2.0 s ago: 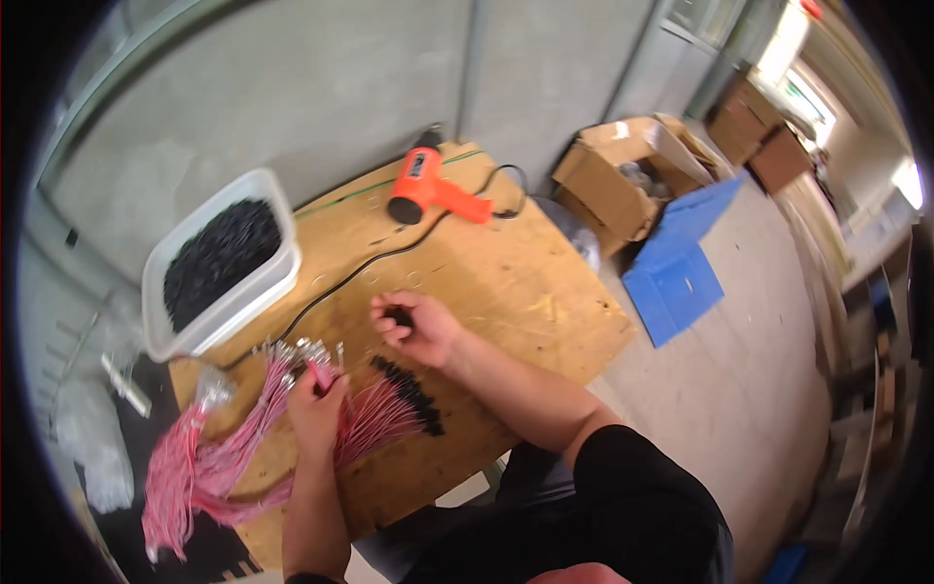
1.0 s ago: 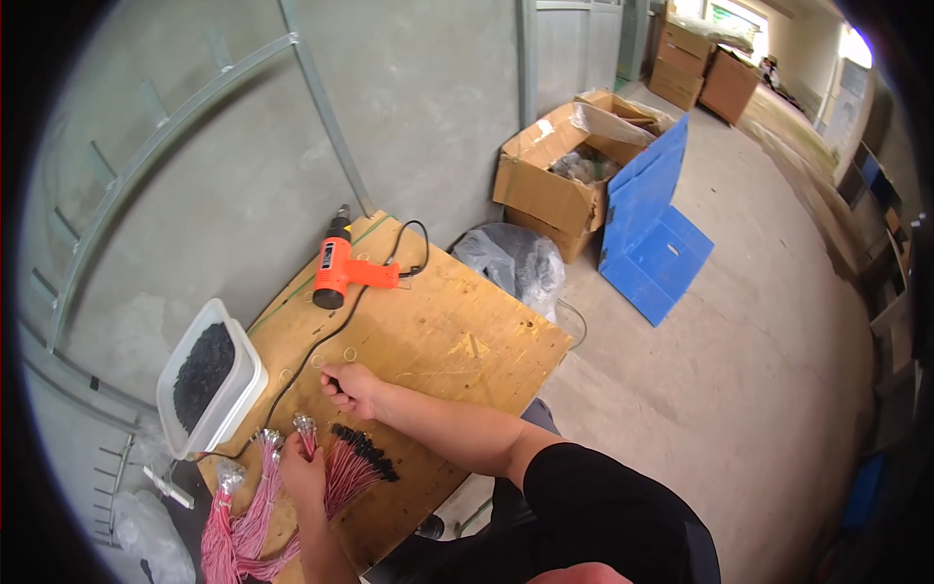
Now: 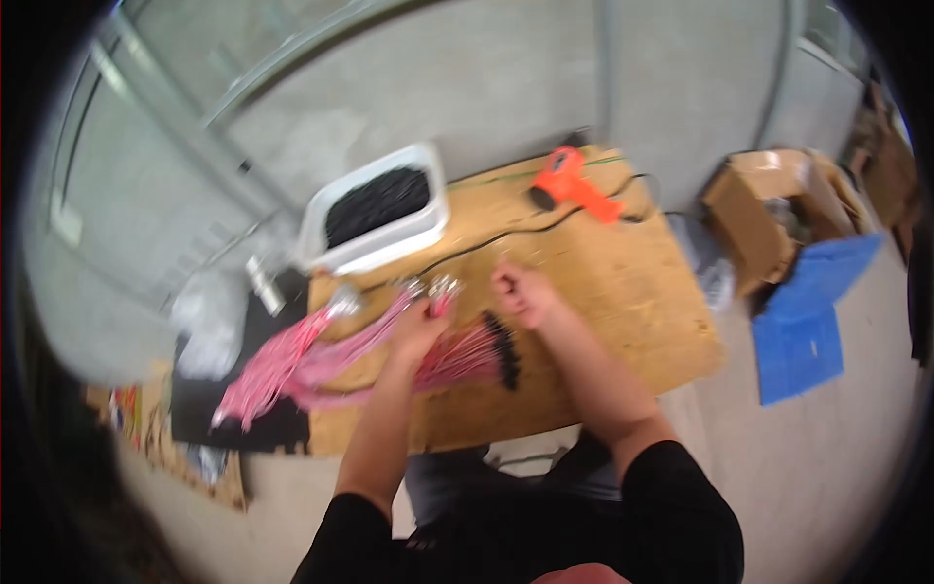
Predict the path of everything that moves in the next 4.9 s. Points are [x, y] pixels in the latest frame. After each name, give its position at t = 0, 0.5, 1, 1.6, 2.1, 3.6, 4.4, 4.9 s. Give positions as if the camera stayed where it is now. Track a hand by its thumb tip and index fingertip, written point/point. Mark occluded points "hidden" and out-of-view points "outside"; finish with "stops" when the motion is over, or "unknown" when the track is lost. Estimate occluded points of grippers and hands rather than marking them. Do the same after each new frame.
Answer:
bundle of pink wires with metal terminals: [439, 304] [427, 310] [444, 311] [457, 312] [457, 312] [444, 309] stops
handful of black sleeves: [508, 285] [504, 298] [507, 295] [495, 306] [490, 302] [510, 293] [491, 296] [492, 299]
left hand: [442, 318]/[438, 313] [442, 323]/[438, 313] [456, 320]/[452, 315] [464, 321]/[451, 314] [468, 320]/[452, 312] [459, 314]/[461, 316] stops
right hand: [496, 262]/[497, 277] [488, 278]/[484, 287] [491, 280]/[484, 286] [488, 306]/[487, 301] [480, 303]/[481, 299] [499, 273]/[488, 273] [474, 304]/[471, 297] [475, 305]/[471, 300]

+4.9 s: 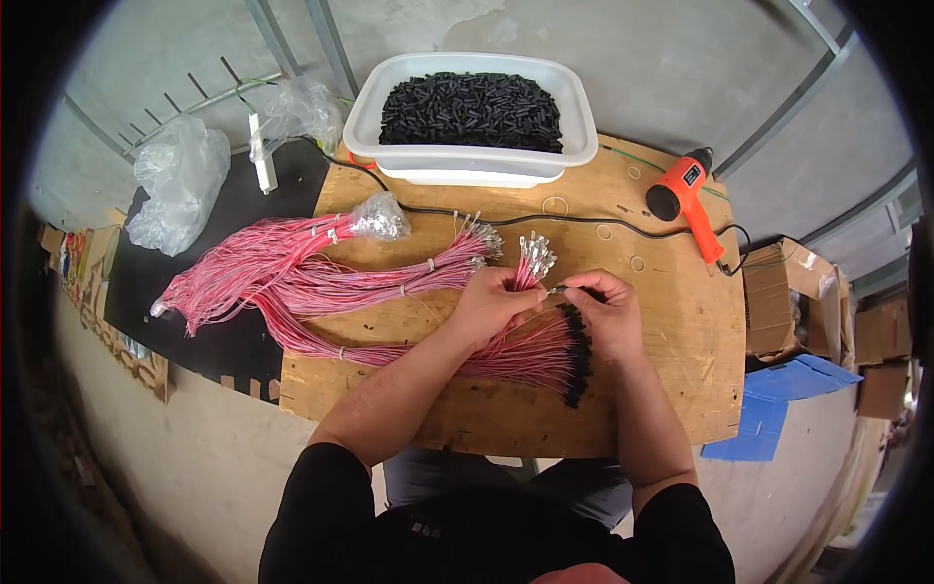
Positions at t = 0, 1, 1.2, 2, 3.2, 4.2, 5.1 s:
handful of black sleeves: [594, 295] [596, 311] [594, 314] [601, 308] [593, 311] [589, 297] [571, 293]
right hand: [569, 292]/[568, 284] [586, 280]/[575, 281] [580, 283]/[571, 284] [588, 281]/[579, 278] [574, 292]/[566, 290] [570, 293]/[563, 279] [548, 296]/[546, 291]

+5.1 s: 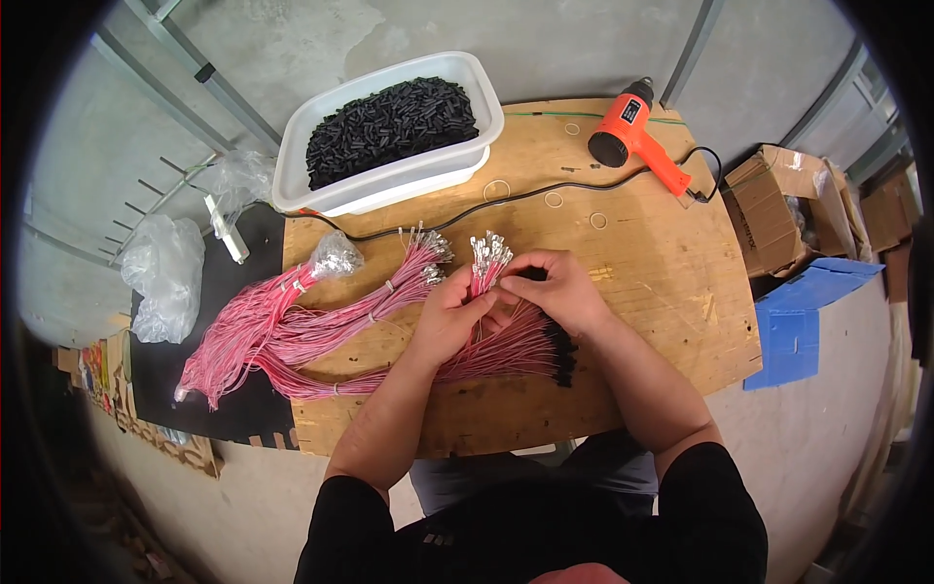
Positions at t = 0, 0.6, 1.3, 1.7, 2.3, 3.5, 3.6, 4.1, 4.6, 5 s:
bundle of pink wires with metal terminals: [483, 279] [474, 280] [484, 275] [481, 274] [466, 278] [465, 268] [465, 267] [466, 264] [466, 264] [480, 260]
handful of black sleeves: [531, 273] [549, 269] [550, 282] [553, 282] [540, 266] [587, 438] [595, 440] [608, 428] [613, 416] [626, 421]
left hand: [494, 293]/[502, 272] [490, 293]/[490, 288] [501, 287]/[501, 285] [499, 285]/[499, 283] [480, 285]/[479, 286] [480, 275]/[477, 277] [480, 273]/[477, 275] [479, 272]/[476, 272] [479, 272]/[476, 276] [491, 271]/[488, 273]
right hand: [507, 283]/[506, 278] [522, 277]/[520, 275] [530, 269]/[517, 256] [531, 269]/[523, 260] [513, 275]/[507, 266] [576, 433]/[572, 430] [581, 436]/[578, 431] [590, 426]/[593, 414] [600, 395]/[595, 391] [613, 394]/[609, 391]

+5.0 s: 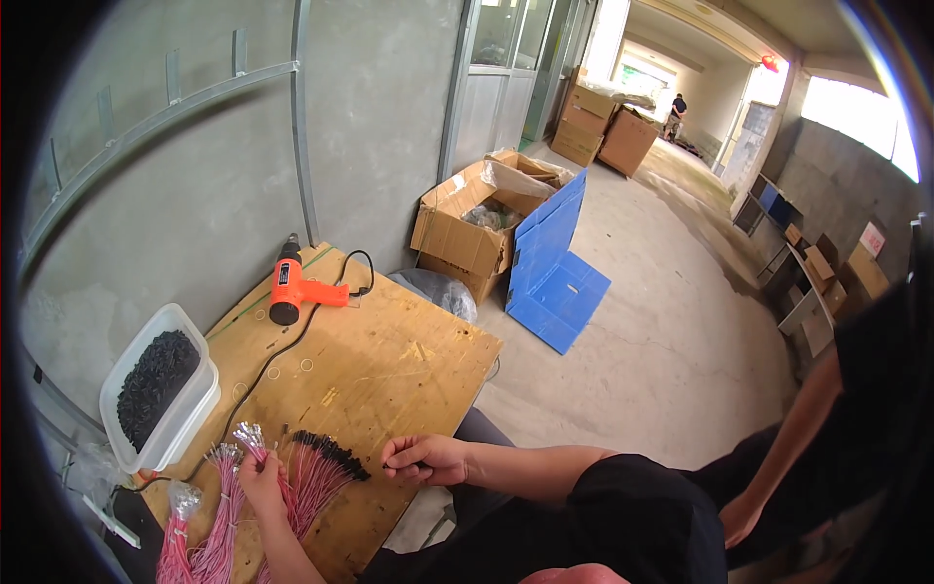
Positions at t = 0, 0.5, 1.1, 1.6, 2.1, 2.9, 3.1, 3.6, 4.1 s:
bundle of pink wires with metal terminals: [258, 451] [282, 432] [269, 434] [273, 433] [263, 458] stops
handful of black sleeves: [419, 466] hidden hidden hidden [295, 424] [293, 427] [293, 427] [293, 427] [297, 436]
left hand: [270, 453]/[270, 456] [295, 435]/[292, 439] [279, 440]/[276, 440] [283, 439]/[282, 439] [277, 460]/[278, 461] stops
right hand: [390, 460]/[386, 460] [417, 441]/[417, 438] [355, 421]/[351, 422] [303, 398]/[297, 393] [287, 439]/[282, 436] [282, 442]/[278, 439] [282, 441]/[280, 439] [281, 440]/[280, 440] [278, 430]/[279, 434]

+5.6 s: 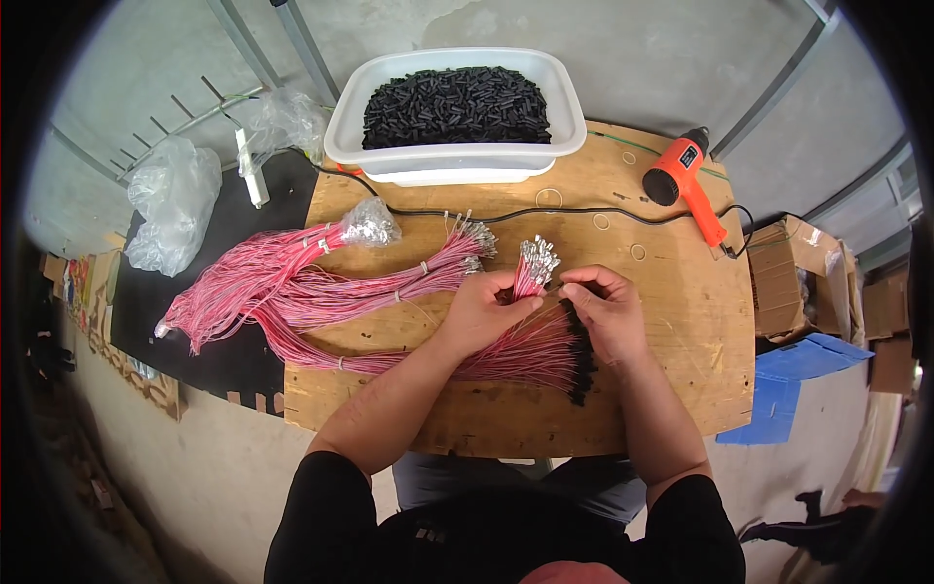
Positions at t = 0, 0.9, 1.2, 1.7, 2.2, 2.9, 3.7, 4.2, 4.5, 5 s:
bundle of pink wires with metal terminals: [528, 282] [537, 273] [538, 274] [539, 271] [542, 270] [554, 272] [524, 275] stops
handful of black sleeves: [593, 289] [608, 285] [604, 284] [603, 295] hidden hidden [590, 294] [592, 293] [590, 293] [594, 312]
left hand: [539, 302]/[539, 291] [550, 299]/[544, 290] [551, 297]/[548, 290] [549, 292]/[545, 289] [549, 291]/[547, 288] [560, 289]/[556, 284] [536, 296]/[536, 295] stops
right hand: [569, 286]/[566, 279] [587, 274]/[586, 276] [583, 275]/[583, 275] [593, 271]/[585, 267] [614, 258]/[599, 253] [623, 263]/[605, 252] [565, 294]/[566, 284] [564, 292]/[563, 283] [562, 292]/[561, 283] [576, 281]/[568, 279]

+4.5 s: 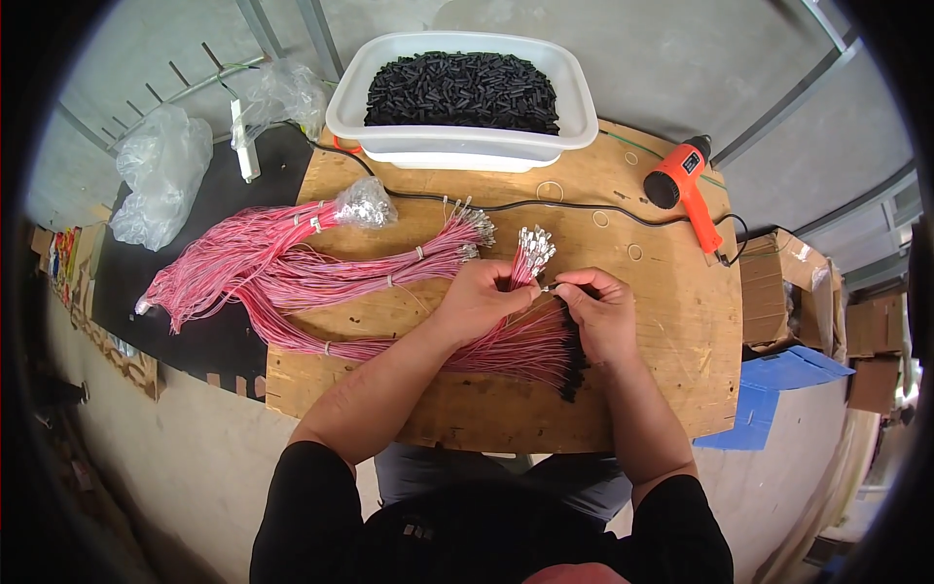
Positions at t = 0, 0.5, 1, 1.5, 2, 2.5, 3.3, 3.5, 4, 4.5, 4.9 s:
bundle of pink wires with metal terminals: [524, 270] [524, 270] [527, 272] [528, 275] [527, 273] [526, 272] [533, 274] [553, 273] [541, 266] [535, 263] [544, 264]
handful of black sleeves: [588, 291] [591, 309] [590, 314] [587, 316] [585, 314] [601, 302] [584, 290] [619, 286] [613, 286] hidden hidden
left hand: [534, 292]/[533, 293] [534, 290]/[534, 291] [537, 295]/[536, 293] [540, 296]/[535, 297] [536, 296]/[534, 295] [535, 292]/[539, 285] [547, 297]/[533, 294] [555, 292]/[542, 288] [547, 286]/[542, 283] [542, 284]/[540, 286] [551, 287]/[548, 287]
right hand: [560, 287]/[559, 278] [575, 277]/[567, 275] [576, 279]/[565, 282] [570, 282]/[559, 286] [570, 285]/[559, 285] [585, 276]/[580, 269] [564, 290]/[562, 292] [615, 266]/[597, 256] [612, 257]/[599, 244] [602, 259]/[590, 245] [595, 281]/[592, 269]

